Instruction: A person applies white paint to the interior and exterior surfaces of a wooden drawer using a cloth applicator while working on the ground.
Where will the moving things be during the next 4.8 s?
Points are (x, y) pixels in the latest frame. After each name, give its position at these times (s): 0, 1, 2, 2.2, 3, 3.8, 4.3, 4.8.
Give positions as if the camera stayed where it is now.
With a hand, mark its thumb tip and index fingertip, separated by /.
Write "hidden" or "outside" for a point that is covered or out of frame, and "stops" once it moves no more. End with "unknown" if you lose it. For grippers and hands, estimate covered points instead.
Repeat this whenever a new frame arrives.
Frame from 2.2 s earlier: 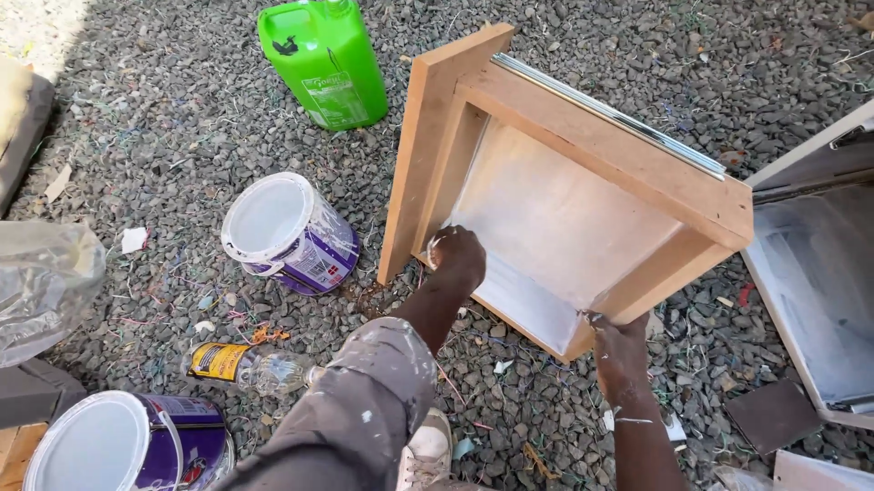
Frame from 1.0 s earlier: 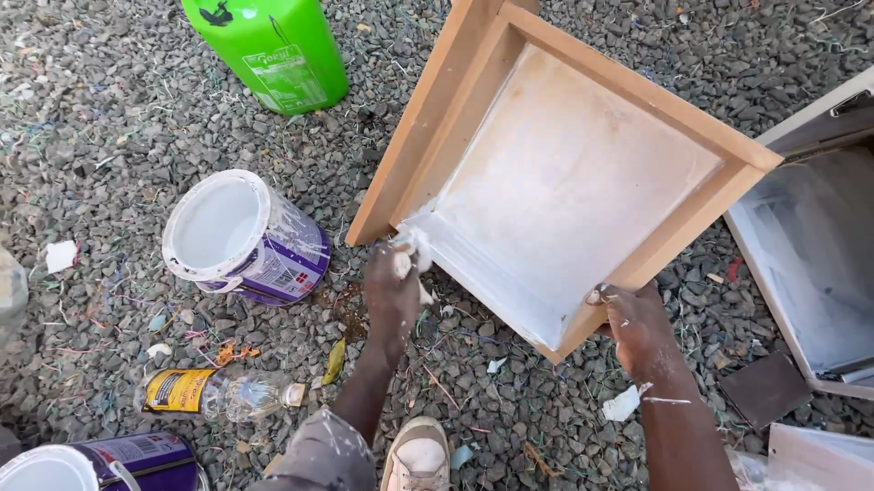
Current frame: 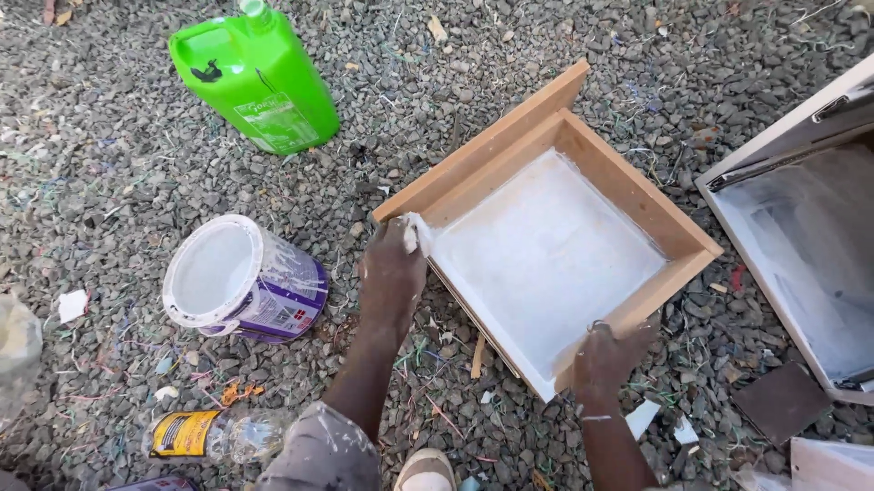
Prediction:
wooden drawer with wide front panel: (546, 243) (534, 228) (561, 234) (548, 237) (515, 246) (497, 177) (567, 154) (567, 154)
paint-soaked white cloth: (415, 235) hidden (440, 245) (595, 458) (208, 320) (196, 268) (537, 253) (515, 312)
left hand: (418, 245)/(410, 225) (559, 387)/(555, 365) (450, 295)/(461, 274) (565, 468)/(580, 462) (209, 305)/(203, 292) (208, 261)/(227, 254) (518, 248)/(528, 230) (506, 302)/(516, 304)
right hand: (600, 324)/(657, 318) (591, 321)/(611, 304) (606, 313)/(667, 310) (600, 322)/(647, 318) (529, 351)/(520, 354) (589, 234)/(563, 238) (625, 399)/(606, 396) (528, 403)/(503, 395)

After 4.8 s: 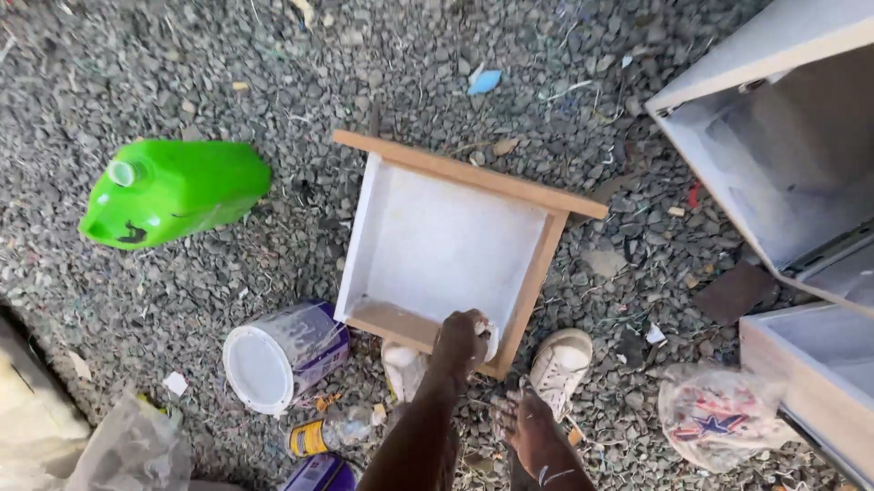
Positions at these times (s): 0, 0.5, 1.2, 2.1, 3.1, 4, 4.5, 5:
wooden drawer with wide front panel: (453, 252) (449, 231) (449, 240) (472, 253) (433, 219) (446, 218) (434, 210) (442, 216)
paint-soaked white cloth: (486, 338) hidden hidden hidden (424, 320) (367, 295) (331, 282) (367, 328)
left hand: (474, 335)/(488, 323) (498, 334)/(495, 330) (496, 345)/(497, 333) (407, 293)/(400, 281) (425, 335)/(427, 321) (379, 301)/(375, 291) (328, 289)/(354, 282) (415, 293)/(407, 272)
right hand: (523, 408)/(506, 395) (504, 387)/(506, 382) (511, 388)/(510, 381) (517, 396)/(519, 392) (545, 330)/(534, 321) (563, 335)/(559, 333) (545, 316)/(539, 319) (549, 321)/(549, 326)

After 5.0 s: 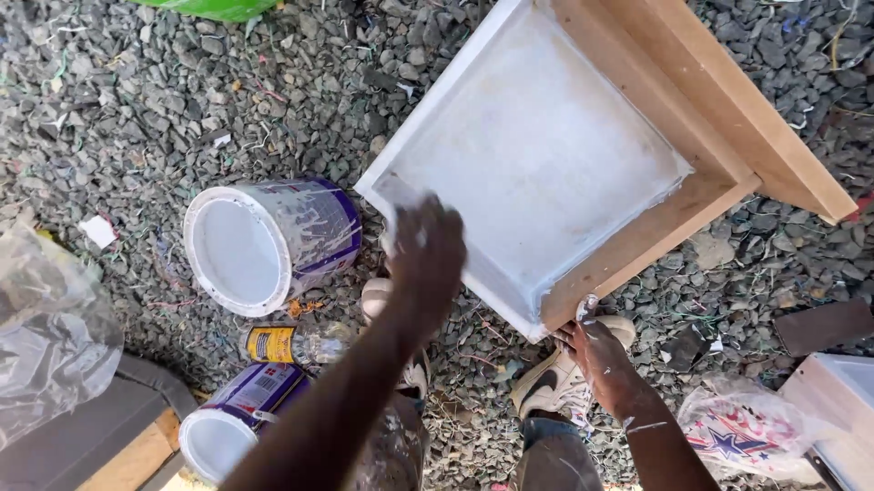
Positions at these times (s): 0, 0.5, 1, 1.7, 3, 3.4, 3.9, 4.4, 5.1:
wooden drawer with wide front panel: (557, 153) (483, 170) (551, 141) (531, 194) (545, 217) (536, 213) (534, 208) (536, 202) (544, 221)
paint-soaked white cloth: (377, 269) (409, 344) (230, 243) (421, 342) (372, 252) (368, 252) (363, 252) (359, 253) (412, 328)
left hand: (445, 240)/(446, 211) (408, 348)/(415, 343) (227, 239)/(242, 232) (395, 330)/(420, 298) (415, 268)/(420, 251) (495, 337)/(500, 320) (468, 355)/(465, 290) (398, 266)/(383, 247) (416, 345)/(416, 328)
right hand: (577, 320)/(569, 323) (559, 265)/(578, 287) (697, 105)/(692, 82) (632, 308)/(628, 311) (618, 322)/(635, 298) (616, 309)/(628, 302) (613, 305)/(628, 296) (614, 304)/(634, 293) (629, 309)/(650, 289)

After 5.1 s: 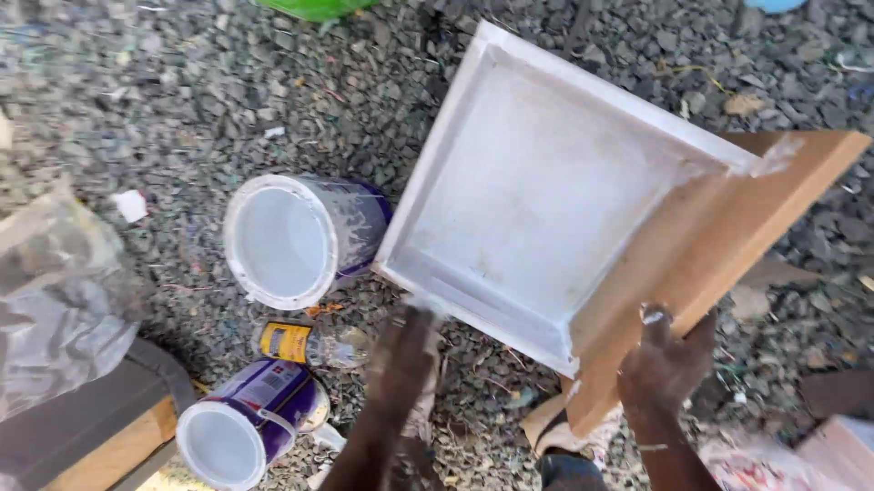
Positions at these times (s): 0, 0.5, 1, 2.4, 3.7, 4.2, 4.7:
wooden drawer with wide front panel: (571, 211) (568, 195) (574, 187) (561, 218) (538, 280) (520, 264) (518, 278)
paint-soaked white cloth: (427, 310) (555, 357) (366, 272) (378, 237) (489, 364) (640, 288) (641, 316)
left hand: (430, 328)/(432, 309) (565, 379)/(572, 361) (374, 284)/(362, 265) (389, 245)/(384, 211) (463, 347)/(492, 322) (644, 287)/(623, 265) (638, 303)/(649, 299)
right hand: (654, 306)/(678, 288) (657, 290)/(680, 278) (657, 292)/(683, 284) (635, 301)/(661, 296) (606, 407)/(600, 405) (761, 320)/(766, 315) (781, 330)/(736, 339)

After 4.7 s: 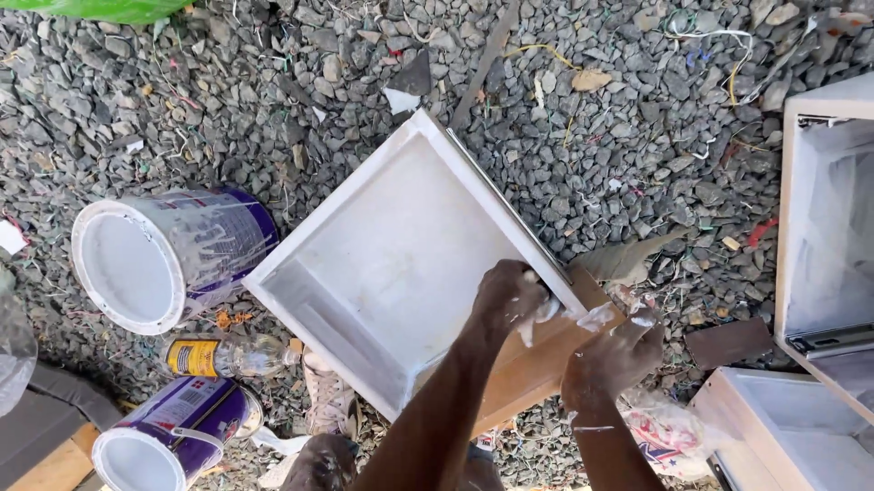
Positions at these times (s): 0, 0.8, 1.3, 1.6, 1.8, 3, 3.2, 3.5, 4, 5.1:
wooden drawer with wide front panel: (426, 280) (432, 273) (434, 266) (441, 271) (442, 281) (450, 275) (455, 273) (452, 277) (462, 270) (465, 271)
paint-soaked white cloth: (541, 311) (527, 294) (524, 286) (522, 324) (521, 307) (495, 335) (506, 306) (476, 359) (477, 335) (450, 362)
left hand: (537, 299)/(548, 294) (505, 292)/(524, 275) (519, 270)/(525, 256) (514, 315)/(526, 308) (511, 317)/(529, 310) (485, 342)/(494, 333) (508, 309)/(516, 295) (476, 358)/(480, 354) (461, 332)/(475, 316) (443, 345)/(444, 338)
right hand: (655, 318)/(620, 328) (660, 313)/(637, 327) (669, 312)/(642, 334) (671, 304)/(644, 334) (671, 307)/(638, 328) (660, 308)/(654, 316) (654, 308)/(659, 316) (666, 316)/(647, 313) (592, 368)/(589, 344) (572, 364)/(574, 361)

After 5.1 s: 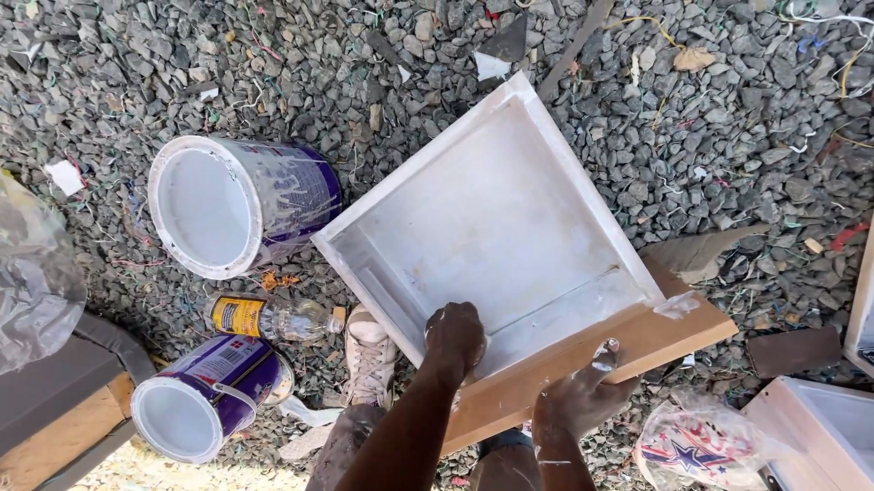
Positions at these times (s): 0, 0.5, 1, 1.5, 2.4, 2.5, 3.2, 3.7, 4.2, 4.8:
wooden drawer with wide front panel: (503, 259) (497, 241) (512, 247) (497, 258) (494, 283) (498, 278) (487, 288) (550, 291) (554, 280) (544, 257)
paint-soaked white cloth: (478, 352) (470, 355) (461, 358) (485, 361) (454, 399) (457, 375) (428, 376) (241, 251) (251, 289) (538, 354)
left hand: (472, 335)/(472, 327) (469, 331)/(473, 324) (462, 314)/(463, 324) (475, 355)/(484, 353) (468, 375)/(470, 385) (458, 358)/(460, 366) (427, 356)/(435, 347) (246, 267)/(236, 235) (241, 268)/(264, 264) (519, 343)/(526, 341)
right hand: (614, 362)/(613, 360) (605, 353)/(617, 346) (619, 341)/(623, 341) (605, 336)/(604, 341) (602, 352)/(604, 350) (602, 351)/(605, 350) (592, 351)/(605, 355) (549, 425)/(554, 428) (595, 422)/(606, 407) (575, 449)/(528, 403)

